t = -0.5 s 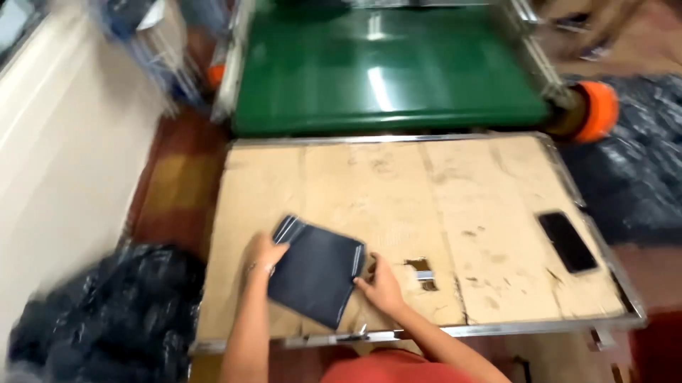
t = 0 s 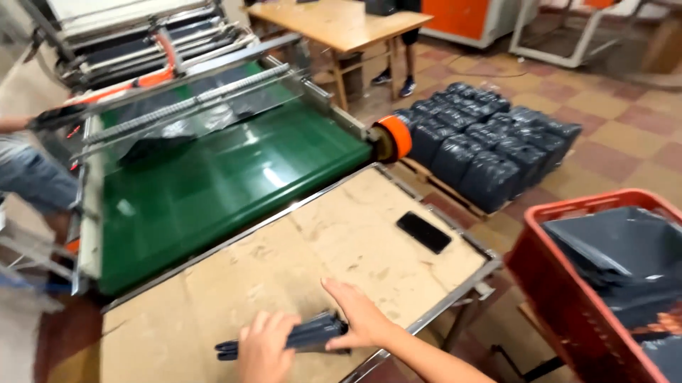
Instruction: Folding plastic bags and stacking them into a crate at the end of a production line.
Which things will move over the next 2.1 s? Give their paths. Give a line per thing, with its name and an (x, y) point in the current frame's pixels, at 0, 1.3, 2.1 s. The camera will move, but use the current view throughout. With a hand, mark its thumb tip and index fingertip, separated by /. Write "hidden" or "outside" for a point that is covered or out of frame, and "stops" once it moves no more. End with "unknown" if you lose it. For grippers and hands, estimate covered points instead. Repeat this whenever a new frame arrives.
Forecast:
folded bundle of black plastic bags: (298, 335) outside outside
left hand: (291, 351)/(300, 322) (645, 353)/(642, 335) outside
right hand: (327, 350)/(325, 286) outside outside

